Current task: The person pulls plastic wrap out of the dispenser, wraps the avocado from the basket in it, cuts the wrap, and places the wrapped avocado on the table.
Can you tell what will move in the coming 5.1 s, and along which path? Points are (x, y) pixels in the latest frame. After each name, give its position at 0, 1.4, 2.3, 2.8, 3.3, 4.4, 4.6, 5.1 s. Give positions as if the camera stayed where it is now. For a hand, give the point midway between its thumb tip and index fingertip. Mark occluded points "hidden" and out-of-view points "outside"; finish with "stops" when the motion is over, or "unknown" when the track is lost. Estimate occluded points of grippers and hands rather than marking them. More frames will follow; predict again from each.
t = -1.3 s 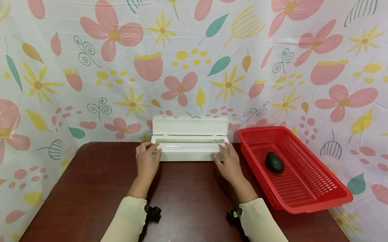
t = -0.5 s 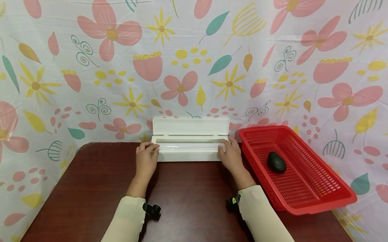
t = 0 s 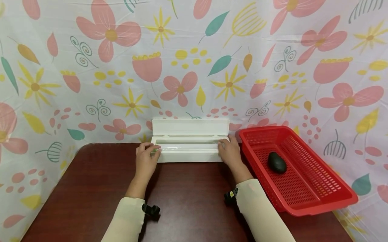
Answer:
right hand: (226, 142) (227, 143) (231, 143) (234, 144) stops

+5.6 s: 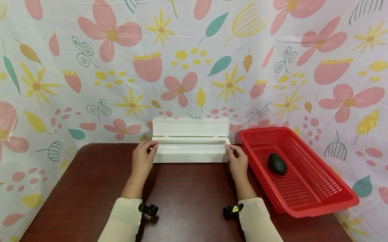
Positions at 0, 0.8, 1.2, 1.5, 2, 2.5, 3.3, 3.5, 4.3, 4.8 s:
left hand: (165, 144) (163, 142) (163, 141) (162, 140) (163, 139) (162, 139) (161, 137) stops
right hand: (233, 146) (235, 143) (236, 142) (236, 142) (237, 141) (238, 141) (240, 140) stops

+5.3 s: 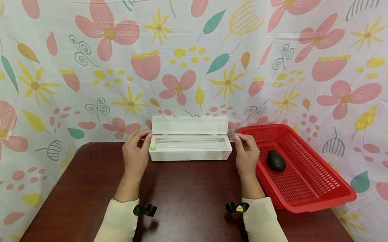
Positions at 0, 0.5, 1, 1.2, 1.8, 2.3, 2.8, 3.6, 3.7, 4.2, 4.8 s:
clear plastic wrap: (192, 137) (192, 137) (192, 137) (192, 137) (192, 136) (192, 136) (193, 135) (193, 137) (193, 137) (192, 142) (194, 148)
left hand: (157, 132) (157, 132) (156, 132) (156, 132) (156, 131) (154, 131) (154, 131) (153, 131) (153, 132) (152, 137) (153, 153)
right hand: (242, 135) (243, 135) (244, 134) (245, 134) (247, 133) (247, 133) (248, 133) (251, 133) (251, 134) (252, 140) (255, 148)

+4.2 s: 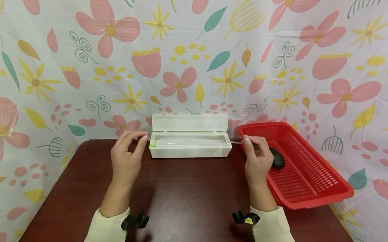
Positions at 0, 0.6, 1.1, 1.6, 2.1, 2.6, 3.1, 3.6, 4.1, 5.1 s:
clear plastic wrap: (193, 140) (194, 146) (194, 153) (193, 161) (193, 169) (193, 175) stops
left hand: (153, 135) (154, 151) (155, 167) (155, 186) (158, 201) (156, 209) (158, 209) (161, 203) (162, 199) (165, 192)
right hand: (252, 138) (255, 146) (255, 154) (253, 165) (250, 178) (245, 195) (241, 198) (237, 198) (237, 198) (239, 188)

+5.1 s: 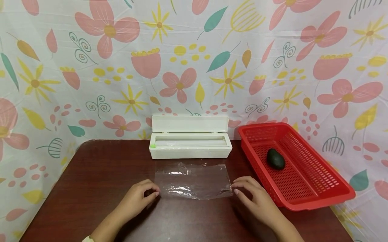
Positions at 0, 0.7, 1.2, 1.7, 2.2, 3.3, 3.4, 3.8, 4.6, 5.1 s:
right hand: (239, 189) (248, 175) (254, 166) (261, 160) (264, 158) (270, 152) (271, 151) (271, 148) (275, 148) (276, 148)

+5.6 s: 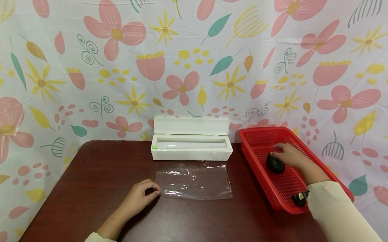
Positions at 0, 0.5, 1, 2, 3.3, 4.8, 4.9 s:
dark green avocado: (275, 163) (275, 163) (276, 163) (275, 163) (274, 155) (268, 145) (268, 145)
right hand: (276, 151) (278, 153) (279, 154) (277, 158) (276, 152) (268, 140) (267, 140)

